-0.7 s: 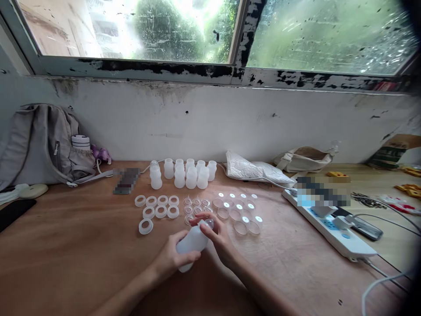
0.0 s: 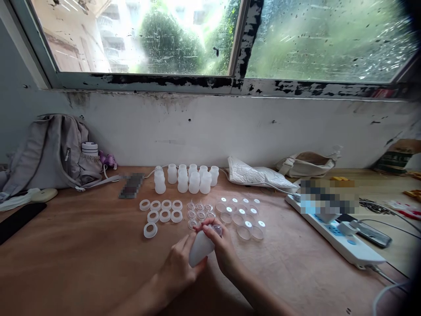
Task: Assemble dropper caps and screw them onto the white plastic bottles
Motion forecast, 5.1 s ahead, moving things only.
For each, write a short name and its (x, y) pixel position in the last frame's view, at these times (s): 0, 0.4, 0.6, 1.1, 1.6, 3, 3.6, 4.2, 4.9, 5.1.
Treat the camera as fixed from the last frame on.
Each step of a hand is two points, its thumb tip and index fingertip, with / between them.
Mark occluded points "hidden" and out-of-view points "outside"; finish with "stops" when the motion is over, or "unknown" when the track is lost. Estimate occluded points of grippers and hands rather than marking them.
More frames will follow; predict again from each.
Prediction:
white plastic bottle: (201, 248) (189, 232) (189, 233) (187, 232) (186, 231) (194, 254) (192, 244) (193, 237) (194, 239) (193, 231)
white screw collar with clear teat: (212, 231) (201, 220) (201, 222) (199, 225) (200, 224) (211, 248) (209, 238) (202, 228) (193, 224) (191, 214)
clear dome cap: (226, 216) (226, 216) (228, 215) (220, 211) (208, 221) (216, 246) (214, 237) (205, 224) (194, 220) (191, 210)
left hand: (203, 256)/(203, 233) (191, 239)/(189, 219) (191, 240)/(189, 219) (188, 238)/(188, 221) (187, 238)/(187, 220) (194, 260)/(198, 239) (194, 251)/(196, 230) (195, 248)/(196, 229) (199, 230)/(197, 214) (198, 213)/(196, 204)
right hand: (203, 226)/(204, 224) (228, 209)/(226, 202) (230, 213)/(226, 206) (225, 208)/(225, 207) (213, 215)/(213, 221) (215, 230)/(212, 244) (213, 220)/(208, 232) (210, 223)/(204, 228) (206, 223)/(201, 226) (207, 223)/(201, 226)

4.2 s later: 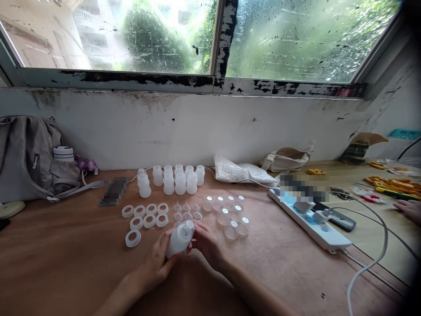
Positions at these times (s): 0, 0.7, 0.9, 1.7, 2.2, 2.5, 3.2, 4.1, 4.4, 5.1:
white plastic bottle: (178, 241) (175, 245) (175, 237) (157, 182) stops
white screw collar with clear teat: (186, 231) (175, 229) (172, 219) hidden hidden hidden (154, 175) stops
clear dome cap: (189, 227) (174, 225) (171, 215) hidden hidden hidden (154, 171) stops
white screw collar ring: (133, 238) (133, 238) (133, 238) (133, 238) (133, 238) (133, 238) (133, 240) (174, 237) (178, 237) (183, 235)
clear silicone teat: (189, 227) (189, 227) (189, 227) (189, 227) (189, 227) (189, 227) (190, 226) (182, 234) (179, 233) (183, 234)
left hand: (178, 254)/(180, 233) (180, 235)/(178, 218) (178, 217)/(177, 208) (161, 174)/(158, 170) (159, 173)/(159, 170) (160, 173)/(160, 165) (141, 240)/(142, 224) (186, 239)/(182, 226) (185, 240)/(181, 227) (178, 233)/(184, 227)
right hand: (193, 226)/(186, 232) (190, 226)/(185, 229) (190, 226)/(186, 229) (190, 227)/(186, 230) (192, 224)/(188, 227) (195, 221)/(191, 224) (194, 229)/(190, 224) (190, 240)/(183, 229) (185, 243)/(182, 229) (182, 238)/(187, 223)

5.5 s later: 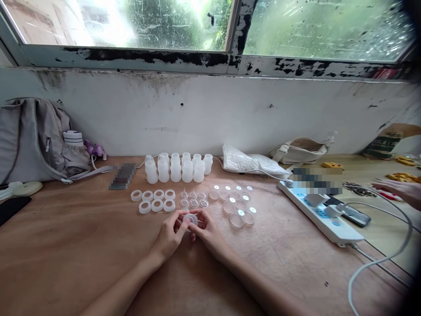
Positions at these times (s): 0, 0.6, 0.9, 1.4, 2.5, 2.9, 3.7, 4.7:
left hand: (187, 218)/(190, 215) (187, 221)/(190, 214) (187, 220)/(189, 217) (186, 220)/(187, 220) (186, 227)/(188, 217) (188, 224)/(188, 218) (187, 222)/(186, 224) (184, 221)/(186, 218)
right hand: (188, 223)/(191, 214) (190, 219)/(189, 215) (190, 219)/(188, 219) (190, 221)/(188, 222) (192, 225)/(192, 217) (191, 221)/(190, 218) (190, 221)/(191, 225) (193, 220)/(191, 211)

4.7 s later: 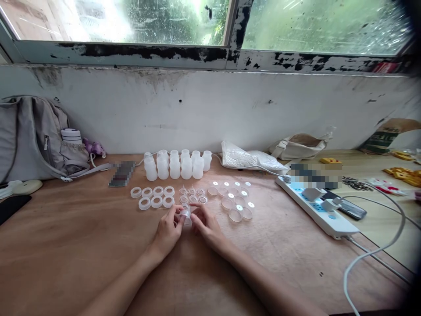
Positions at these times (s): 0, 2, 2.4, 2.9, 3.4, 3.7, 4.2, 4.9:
white plastic bottle: (165, 158) hidden (164, 153) (181, 172) (180, 216) (179, 217) (177, 220) (177, 224)
white screw collar ring: (186, 215) (196, 214) (195, 214) (199, 210) (199, 206) (197, 208) (192, 211) (193, 218)
clear silicone teat: (186, 211) (200, 211) (199, 210) (204, 207) (204, 203) (202, 205) (197, 209) (199, 215)
right hand: (192, 215)/(190, 207) (201, 201)/(203, 210) (200, 201)/(202, 210) (206, 199)/(206, 206) (208, 199)/(205, 200) (208, 200)/(204, 198) (202, 203)/(200, 204) (201, 204)/(207, 216)

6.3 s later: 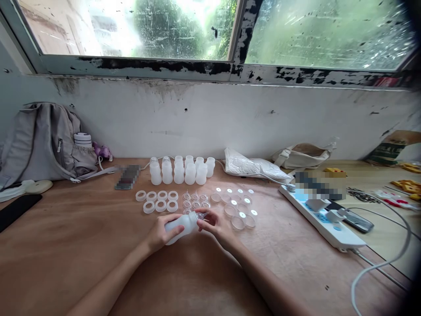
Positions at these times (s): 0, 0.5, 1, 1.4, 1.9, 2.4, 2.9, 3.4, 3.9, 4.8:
white plastic bottle: (180, 228) (181, 234) (186, 235) (196, 243) (191, 236) (197, 233) (183, 223) (178, 222) (180, 226) (191, 244)
white screw collar ring: (194, 221) (197, 218) (198, 221) (207, 224) (205, 218) (212, 223) (195, 219) (190, 218) (194, 223) (207, 241)
clear silicone teat: (201, 217) (203, 214) (203, 216) (211, 221) (209, 216) (217, 220) (201, 216) (196, 216) (200, 221) (213, 240)
clear dome cap: (238, 222) (238, 222) (238, 222) (238, 222) (238, 222) (238, 222) (238, 223) (207, 212) (202, 222) (212, 241)
left hand: (185, 227)/(188, 219) (185, 223)/(194, 228) (196, 237)/(197, 232) (205, 259)/(204, 244) (201, 250)/(199, 239) (201, 243)/(201, 221) (188, 234)/(186, 214) (182, 231)/(181, 213) (184, 236)/(185, 217) (194, 251)/(196, 235)
right hand: (197, 221)/(195, 213) (199, 226)/(193, 212) (198, 221)/(195, 216) (197, 221)/(196, 219) (194, 218)/(195, 213) (201, 219)/(204, 214) (241, 221)/(235, 213) (212, 206)/(213, 213) (208, 215)/(208, 221) (209, 217)/(209, 237)

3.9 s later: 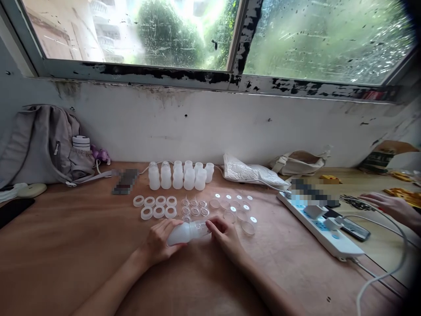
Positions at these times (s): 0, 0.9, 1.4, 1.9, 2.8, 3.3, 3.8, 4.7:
white plastic bottle: (179, 233) (190, 253) (190, 242) (188, 153) (166, 162) (166, 162) (167, 166) (167, 166)
white screw collar ring: (193, 230) (206, 249) (204, 237) (205, 156) hidden hidden (167, 160) (167, 160)
clear silicone teat: (199, 228) (212, 249) (211, 235) (211, 157) hidden hidden hidden hidden
clear dome cap: (201, 229) (212, 249) (209, 236) (211, 157) hidden hidden (167, 157) (167, 157)
white screw collar ring: (170, 212) (170, 212) (170, 212) (170, 212) (170, 212) (170, 212) (169, 220) (175, 226)
left hand: (183, 244)/(184, 224) (193, 261)/(196, 244) (190, 250)/(191, 233) (164, 213)/(158, 199) (167, 220)/(170, 209) (169, 221)/(171, 209) (170, 225)/(170, 223) (176, 232)/(181, 218)
right hand: (208, 222)/(207, 228) (208, 225)/(209, 245) (208, 220)/(205, 233) (209, 158)/(211, 152) (163, 157)/(166, 153) (168, 156)/(166, 156) (179, 178)/(175, 175) (194, 224)/(190, 217)

